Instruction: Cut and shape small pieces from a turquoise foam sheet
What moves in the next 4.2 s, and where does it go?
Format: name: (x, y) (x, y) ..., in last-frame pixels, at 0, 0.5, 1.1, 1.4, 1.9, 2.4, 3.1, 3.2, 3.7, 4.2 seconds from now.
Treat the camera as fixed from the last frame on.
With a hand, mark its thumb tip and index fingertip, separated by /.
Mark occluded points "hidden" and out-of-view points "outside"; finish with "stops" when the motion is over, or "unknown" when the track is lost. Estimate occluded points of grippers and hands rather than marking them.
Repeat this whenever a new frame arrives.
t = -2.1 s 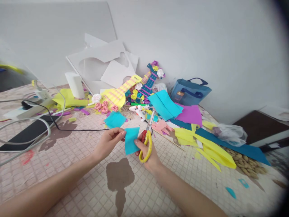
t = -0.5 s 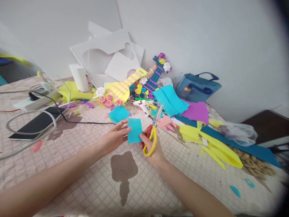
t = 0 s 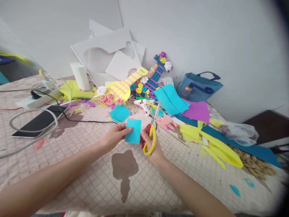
scissors with red and yellow handles: (151, 128) (135, 145) (133, 146) (134, 145) (135, 144) stops
small turquoise square piece: (133, 131) (118, 112) (117, 111) (118, 112) (120, 113) (121, 114) (121, 113) (121, 113) (122, 114) (123, 115)
left hand: (133, 128)/(134, 128) (116, 110)/(117, 110) (116, 110)/(116, 108) (118, 111)/(119, 110) (123, 115)/(122, 107) (124, 116)/(123, 108) (124, 116)/(123, 107) (123, 116)/(123, 106) (122, 116)/(117, 98) (125, 120)/(127, 111)
right hand: (142, 130)/(144, 133) (142, 137)/(128, 155) (141, 136)/(125, 157) (143, 136)/(126, 158) (143, 136)/(127, 157) (144, 135)/(127, 155) (145, 135)/(131, 154) (145, 136)/(131, 154) (144, 136)/(129, 154) (146, 134)/(129, 153)

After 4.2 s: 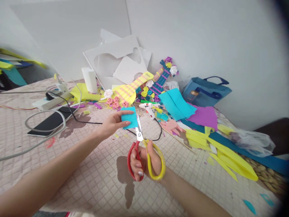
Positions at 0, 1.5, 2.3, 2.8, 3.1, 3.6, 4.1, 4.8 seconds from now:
scissors with red and yellow handles: (142, 146) (143, 145) (144, 145) (144, 145) (145, 144) (145, 144) stops
small turquoise square piece: (130, 118) (131, 120) (132, 121) (133, 123) (133, 122) (134, 124) (134, 124) (135, 126)
left hand: (131, 123)/(133, 114) (132, 127)/(136, 115) (132, 128)/(135, 117) (133, 130)/(137, 119) (133, 130)/(137, 120) (133, 131)/(137, 121) (134, 131)/(138, 122) (134, 133)/(138, 124)
right hand: (152, 138)/(135, 157) (154, 138)/(136, 156) (154, 138)/(136, 155) (156, 137)/(137, 154) (155, 138)/(138, 153) (155, 137)/(138, 154) (154, 137)/(138, 152) (155, 136)/(139, 150)

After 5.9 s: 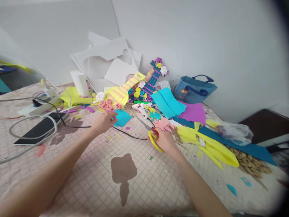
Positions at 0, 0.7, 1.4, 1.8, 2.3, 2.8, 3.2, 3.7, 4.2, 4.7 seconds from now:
scissors with red and yellow handles: (153, 133) (166, 130) (167, 131) (165, 129) (166, 127) (168, 128) stops
left hand: (117, 119)/(118, 115) (113, 120)/(114, 118) (117, 123)/(121, 124) (119, 122)/(121, 122) (120, 120)/(119, 118) (117, 120)/(118, 119) (116, 120)/(118, 118) (120, 122)/(123, 123) (119, 122)/(120, 122) (119, 122)/(121, 122)
right hand: (149, 137)/(154, 135) (168, 132)/(171, 129) (168, 133)/(169, 131) (167, 131)/(170, 127) (167, 128)/(170, 125) (156, 131)/(154, 128) (147, 137)/(145, 136) (144, 139)/(142, 139) (132, 139)/(130, 140) (129, 126)/(125, 125)

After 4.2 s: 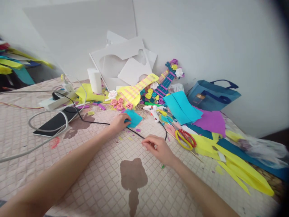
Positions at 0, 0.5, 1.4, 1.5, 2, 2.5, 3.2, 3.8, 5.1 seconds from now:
small turquoise square piece: (133, 118) (132, 119) (138, 123) (143, 134) (144, 150) stops
left hand: (129, 123)/(131, 122) (129, 122)/(131, 123) (136, 130)/(136, 130) (139, 137)/(139, 139) (139, 155)/(142, 159) (140, 157)/(142, 161) (140, 156)/(142, 160) (141, 155)/(142, 158) (140, 157)/(139, 159)
right hand: (144, 143)/(141, 144) (139, 127)/(135, 127) (146, 131)/(143, 132) (151, 141)/(148, 142) (152, 162)/(148, 156) (150, 158)/(150, 160) (150, 159)/(150, 160) (162, 169)/(160, 161) (149, 159)/(148, 161)

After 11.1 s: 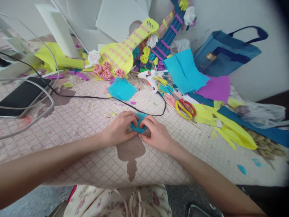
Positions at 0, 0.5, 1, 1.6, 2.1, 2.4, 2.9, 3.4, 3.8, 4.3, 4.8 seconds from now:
left hand: (137, 131)/(137, 129) (135, 130)/(136, 130) (135, 128)/(136, 130) (136, 133)/(136, 131) (138, 140)/(135, 130) (135, 128)/(135, 126) (134, 124)/(136, 123) (137, 129)/(139, 120) (139, 129)/(140, 118) (142, 131)/(140, 116) (142, 129)/(140, 115)
right hand: (142, 134)/(141, 130) (143, 131)/(142, 130) (143, 131)/(142, 130) (140, 136)/(141, 131) (139, 133)/(141, 130) (138, 134)/(141, 130) (138, 133)/(141, 129) (141, 132)/(142, 128) (150, 128)/(146, 127) (150, 122)/(149, 125) (149, 114)/(148, 116)

